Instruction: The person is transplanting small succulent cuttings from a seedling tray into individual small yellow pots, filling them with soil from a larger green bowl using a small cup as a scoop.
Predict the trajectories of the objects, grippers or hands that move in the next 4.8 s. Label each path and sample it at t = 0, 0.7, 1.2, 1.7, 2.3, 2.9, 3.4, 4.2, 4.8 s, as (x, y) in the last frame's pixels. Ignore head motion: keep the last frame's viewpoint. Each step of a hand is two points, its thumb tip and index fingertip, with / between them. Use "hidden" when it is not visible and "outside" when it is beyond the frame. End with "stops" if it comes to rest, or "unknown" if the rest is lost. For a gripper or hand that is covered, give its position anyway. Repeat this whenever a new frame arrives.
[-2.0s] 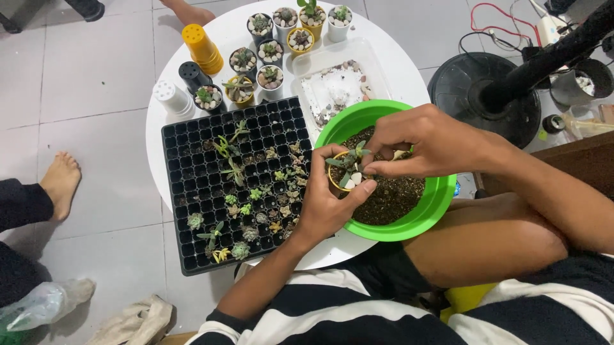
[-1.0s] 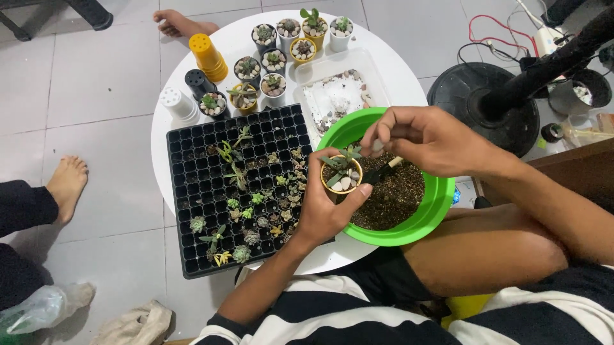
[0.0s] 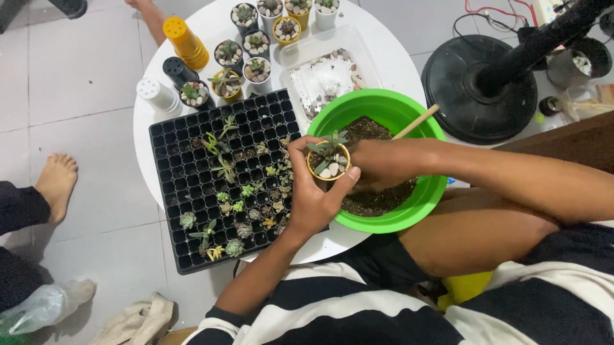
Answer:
yellow pot with succulent and pebbles: (328, 160) (329, 160) (331, 157) (328, 159) (330, 161) (333, 162) (334, 158) (335, 163) (340, 166)
left hand: (353, 170)/(320, 144) (355, 173)/(326, 140) (351, 172)/(333, 132) (346, 178)/(331, 138) (323, 162)/(331, 139) (316, 157)/(328, 133) (341, 175)/(331, 137) (341, 179)/(335, 148) (317, 159)/(341, 139)
right hand: (354, 188)/(352, 185) (369, 132)/(364, 129) (342, 160)/(338, 154) (365, 135)/(350, 129) (353, 159)/(336, 152) (358, 156)/(346, 158) (366, 147)/(344, 126) (357, 153)/(336, 131) (355, 150)/(337, 132)

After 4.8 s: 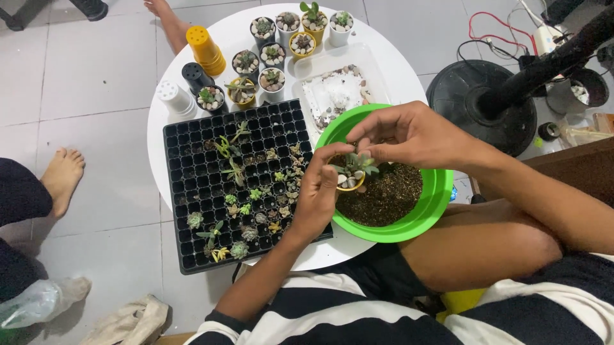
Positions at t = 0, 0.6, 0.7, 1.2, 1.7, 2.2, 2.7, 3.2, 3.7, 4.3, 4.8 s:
yellow pot with succulent and pebbles: (349, 173) (344, 174) (344, 174) (344, 172) (341, 170) (340, 168) (337, 169) (341, 170) (346, 173) (339, 171) (336, 172)
left hand: (328, 165)/(351, 149) (311, 165)/(346, 157) (314, 166)/(346, 158) (316, 166)/(342, 157) (358, 177)/(345, 158) (358, 178)/(349, 147) (357, 178)/(348, 149) (357, 179)/(351, 147) (364, 181)/(349, 142) (351, 183)/(350, 154) (349, 181)/(346, 155)
right hand: (364, 159)/(348, 141) (361, 159)/(343, 145) (363, 162)/(345, 147) (362, 162)/(350, 155) (365, 165)/(355, 158) (354, 167)/(349, 162) (351, 166)/(345, 162) (358, 168)/(338, 149) (379, 163)/(347, 150) (374, 68)/(348, 69) (362, 88)/(338, 77)

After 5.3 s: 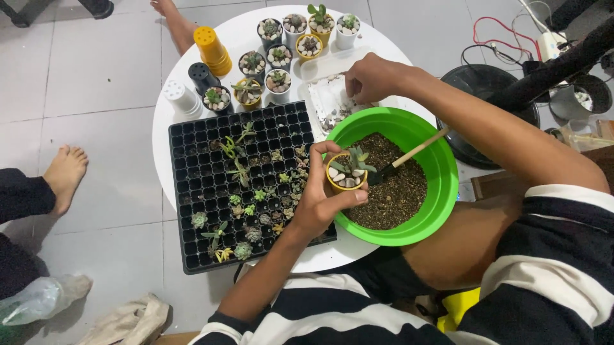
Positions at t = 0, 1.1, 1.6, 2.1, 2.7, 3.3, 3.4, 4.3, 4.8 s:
yellow pot with succulent and pebbles: (346, 172) (339, 163) (335, 168) (338, 167) (343, 170) stops
left hand: (362, 195)/(339, 156) (347, 174)/(348, 144) (336, 166)/(347, 147) (343, 164)/(353, 149) (352, 172)/(358, 155) (350, 170)/(356, 152) (351, 171)/(356, 151) (341, 178)/(359, 154) (336, 181)/(355, 154)
right hand: (359, 97)/(352, 99) (369, 164)/(364, 167) (364, 168)/(345, 172) (371, 166)/(355, 178) (375, 73)/(355, 80) (351, 83)/(345, 77) (350, 80)/(347, 78) (356, 122)/(353, 111) (360, 162)/(349, 151)

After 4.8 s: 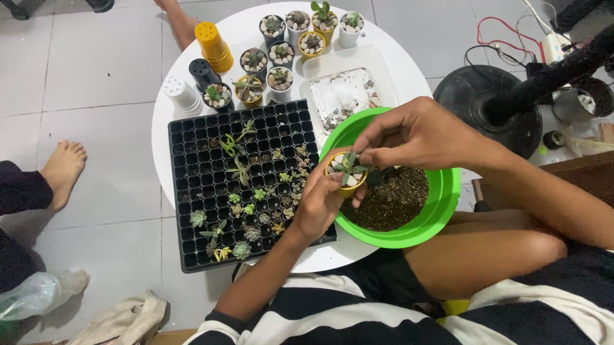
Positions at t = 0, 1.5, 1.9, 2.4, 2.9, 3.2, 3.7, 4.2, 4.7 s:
left hand: (339, 181)/(359, 153) (349, 175)/(359, 154) (353, 188)/(362, 159) (352, 188)/(361, 160) (350, 188)/(360, 160) (351, 185)/(359, 163) (356, 181)/(364, 163) (353, 179)/(358, 158) (357, 183)/(346, 151)
right hand: (365, 162)/(353, 151) (377, 169)/(360, 163) (376, 162)/(358, 159) (370, 168)/(360, 159) (361, 167)/(356, 158) (362, 169)/(357, 155) (363, 169)/(358, 160) (374, 177)/(354, 136) (362, 203)/(325, 151)

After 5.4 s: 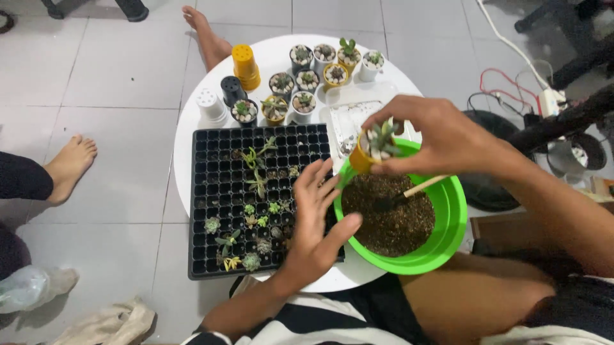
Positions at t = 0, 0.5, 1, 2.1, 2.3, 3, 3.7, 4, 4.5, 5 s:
yellow pot with succulent and pebbles: (373, 149) (296, 45) (277, 56) (277, 61) stops
small yellow plastic pot without a plant: (244, 59) (244, 59) (244, 59) (244, 59) (244, 59) (250, 74) (248, 71) (248, 72) (245, 66) (242, 66)
left hand: (355, 217)/(323, 163) (209, 212)/(195, 179) (203, 168)/(191, 144) (234, 98)/(224, 77) (242, 68)/(225, 29) (246, 78)/(238, 80) (251, 89)/(248, 64) (251, 88)/(250, 63) (253, 86)/(250, 62) (257, 86)/(250, 44)
right hand: (378, 171)/(366, 127) (284, 64)/(296, 36) (265, 70)/(279, 48) (271, 76)/(274, 51) (278, 77)/(271, 46) (391, 201)/(374, 164) (419, 233)/(416, 215) (415, 221)/(414, 203) (402, 207)/(396, 187) (415, 215)/(411, 193)

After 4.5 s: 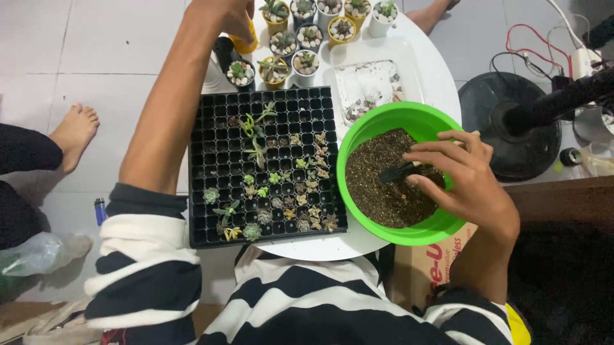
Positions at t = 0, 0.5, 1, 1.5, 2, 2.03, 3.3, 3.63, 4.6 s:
small yellow plastic pot without a plant: (244, 24) (238, 21) (326, 208) (383, 183) (372, 158) (373, 156) (382, 178) (375, 177) (375, 175)
mini shovel with wooden handle: (417, 165) (417, 165) (429, 159) (426, 164) (427, 152) (426, 153) (435, 167) (457, 174) (444, 171)
left hand: (253, 48)/(249, 20) (254, 45)/outside (360, 235)/(339, 185) (391, 200)/(382, 156) (367, 176)/(389, 133) (368, 178)/(391, 134) (392, 195)/(381, 144) (386, 196)/(374, 148) (378, 193)/(373, 149)
right hand: (412, 179)/(407, 157) (426, 188)/(423, 164) (429, 184)/(421, 159) (417, 174)/(421, 165) (421, 157)/(420, 151) (422, 159)/(419, 155) (434, 174)/(427, 156) (455, 180)/(447, 169) (445, 183)/(440, 160)

